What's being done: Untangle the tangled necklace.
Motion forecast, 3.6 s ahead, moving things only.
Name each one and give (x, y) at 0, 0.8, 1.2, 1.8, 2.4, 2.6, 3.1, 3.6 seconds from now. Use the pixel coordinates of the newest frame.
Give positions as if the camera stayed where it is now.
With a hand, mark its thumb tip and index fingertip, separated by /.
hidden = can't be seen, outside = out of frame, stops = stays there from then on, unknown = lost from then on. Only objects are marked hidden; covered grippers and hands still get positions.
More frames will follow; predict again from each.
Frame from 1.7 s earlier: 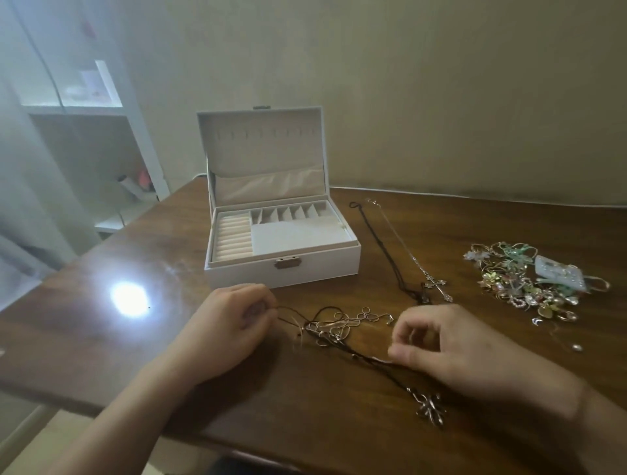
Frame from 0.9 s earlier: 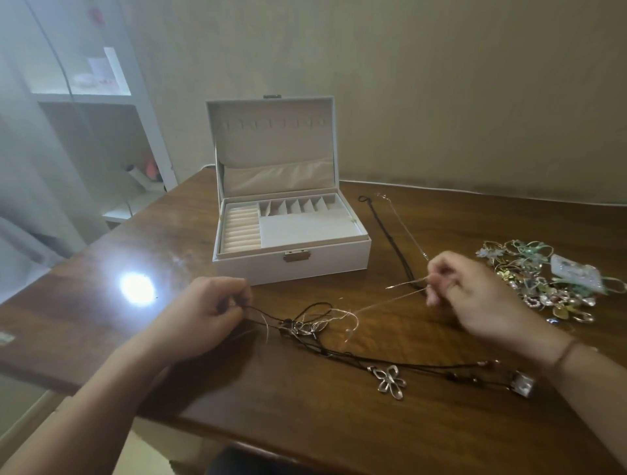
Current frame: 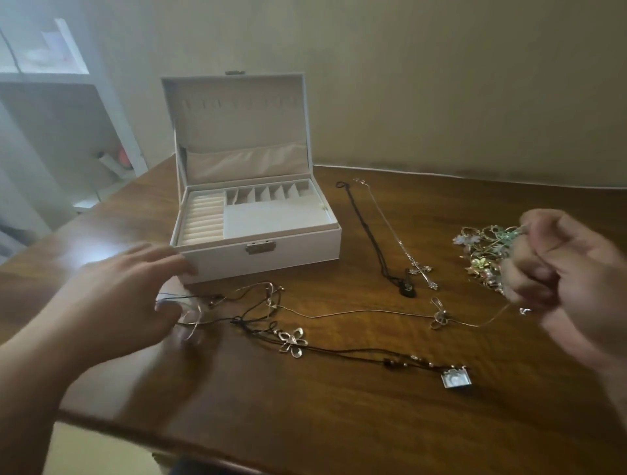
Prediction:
thin silver chain necklace with bow pendant: (402, 313) (496, 349) (504, 369) (472, 238) (558, 71) (613, 76) (448, 201) (433, 249)
left hand: (170, 302)/(197, 282) (466, 305)/(466, 307) (452, 317)/(457, 313) (477, 220)/(456, 206) (474, 163)/(492, 191) (440, 190)/(439, 215) (389, 144)/(389, 158) (405, 186)/(403, 185)
right hand: (536, 217)/(532, 234) (581, 413)/(549, 402) (496, 317)/(498, 322) (462, 220)/(462, 217) outside outside (518, 282)/(520, 280) (446, 282)/(456, 287)

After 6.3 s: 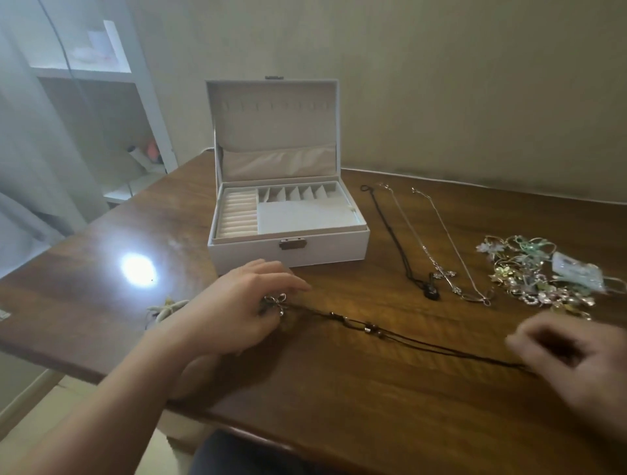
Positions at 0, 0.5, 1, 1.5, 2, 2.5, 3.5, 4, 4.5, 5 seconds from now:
brown cord necklace with camera pendant: hidden (499, 347) (362, 331) (359, 323) (353, 329) (374, 333) (382, 341) (386, 346) (393, 352) (384, 346)
black cord necklace with flower pendant: hidden (343, 317) (334, 294) (333, 290) (319, 295) (355, 275) (383, 281) (381, 291) (376, 304) (376, 290)

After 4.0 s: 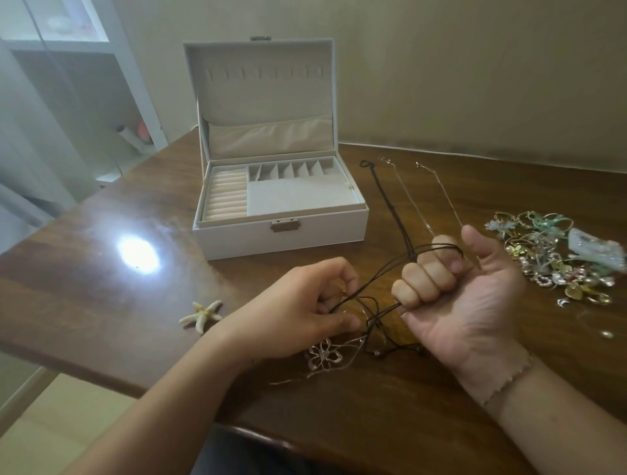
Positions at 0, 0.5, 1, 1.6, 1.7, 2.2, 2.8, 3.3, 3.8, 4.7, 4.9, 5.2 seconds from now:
brown cord necklace with camera pendant: (384, 338) (392, 344) (383, 340) (395, 340) (395, 341) (388, 335) (359, 279) (369, 295) (357, 290) (379, 324) (383, 327) (396, 338)
black cord necklace with flower pendant: (377, 279) (372, 294) (372, 279) (366, 265) (367, 266) (345, 278) (331, 273) (334, 278) (333, 276) (339, 280) (342, 284) (364, 271)
left hand: (361, 321)/(358, 301) (387, 357)/(385, 331) (353, 304)/(351, 314) (337, 284)/(342, 297) (341, 288)/(348, 296) (335, 290)/(349, 275) (343, 286)/(353, 273) (339, 293)/(341, 282) (343, 288)/(348, 269) (339, 280)/(344, 269) (332, 273)/(339, 261) (314, 254)/(328, 256)
right hand: (462, 230)/(462, 268) (467, 231)/(461, 272) (451, 233)/(447, 252) (412, 246)/(396, 205) (400, 256)/(396, 200) (376, 253)/(370, 255) (351, 295)/(350, 294) (348, 295)/(347, 282) (356, 290)/(351, 286) (365, 275)/(353, 281) (375, 259)/(364, 273) (447, 232)/(425, 240)

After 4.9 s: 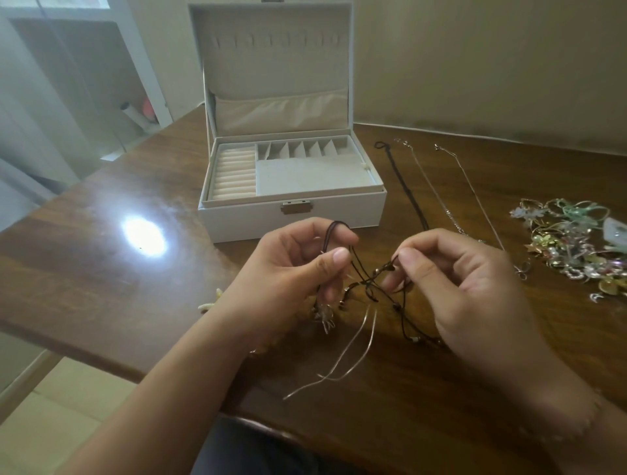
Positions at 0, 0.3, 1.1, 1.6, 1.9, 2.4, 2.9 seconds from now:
brown cord necklace with camera pendant: (404, 318) (418, 330) (431, 316) (431, 316) (431, 316) (442, 321) (515, 341)
black cord necklace with flower pendant: (361, 271) (386, 257) (402, 242) (357, 259) (341, 255) (380, 252) (376, 272)
left hand: (349, 259)/(358, 246) (330, 237)/(346, 240) (317, 229)/(323, 241) (298, 234)/(296, 257) (310, 221)/(311, 250) (340, 275)/(348, 241) (314, 290)/(343, 239)
right hand: (399, 244)/(386, 260) (483, 216)/(456, 225) (554, 166)/(544, 206) (408, 252)/(399, 239) (380, 264)/(372, 246) (454, 219)/(439, 227) (444, 265)/(463, 277)

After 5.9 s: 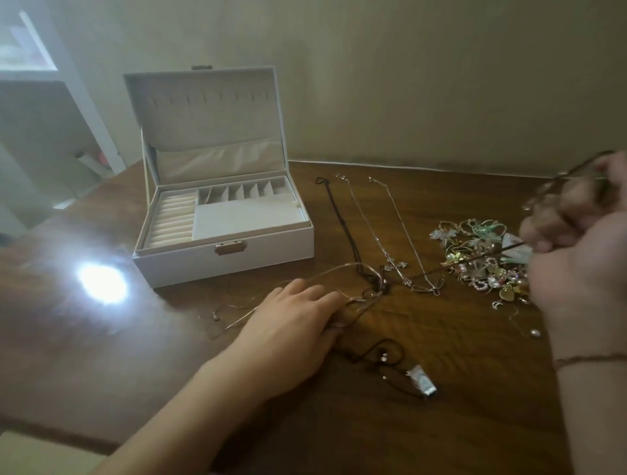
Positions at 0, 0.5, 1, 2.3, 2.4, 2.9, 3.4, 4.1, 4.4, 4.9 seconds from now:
brown cord necklace with camera pendant: hidden hidden hidden (133, 325) (134, 326) (126, 328) (132, 331) (156, 381) (281, 241) (364, 108)
silver chain necklace with starfish pendant: hidden hidden (236, 332) (241, 338) (243, 338) (268, 325) (281, 326) (291, 352) stops

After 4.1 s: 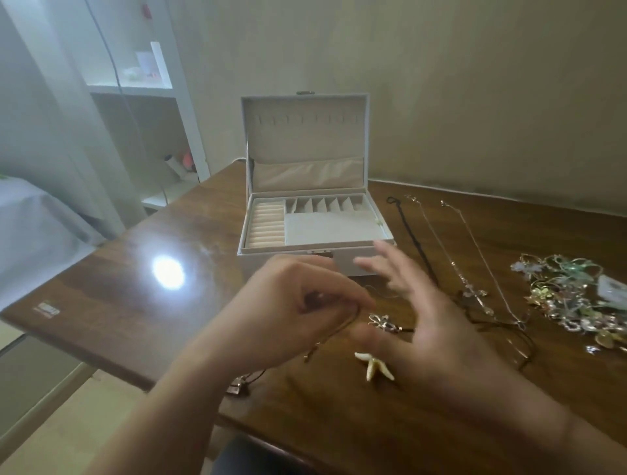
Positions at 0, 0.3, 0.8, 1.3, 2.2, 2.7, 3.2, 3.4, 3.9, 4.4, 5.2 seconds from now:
brown cord necklace with camera pendant: (274, 364) (396, 256) (476, 137) (404, 222) (397, 245) stops
black cord necklace with flower pendant: (411, 330) (411, 330) (411, 330) (411, 330) (411, 330) (480, 382) (486, 389) (493, 389) (539, 352) (597, 386) outside
silver chain necklace with starfish pendant: (374, 364) (374, 364) (374, 364) (376, 359) (380, 349) (318, 369) (316, 352) (288, 331) (315, 327) (352, 322) (352, 322)
left hand: (357, 301)/(375, 302) (392, 256)/(402, 225) (437, 213)/(454, 222) (420, 255)/(411, 265) (414, 359)/(390, 315) (314, 376)/(326, 373) (259, 328)/(267, 336) (240, 313)/(252, 325) unknown
right hand: (352, 321)/(357, 246) (470, 221)/(472, 276) outside (386, 150)/(402, 162) (464, 332)/(449, 314) (516, 415)/(528, 410) (527, 413)/(508, 404) (552, 383)/(531, 388) (603, 316)/(624, 368) (604, 316)/(584, 357) outside/(617, 325)

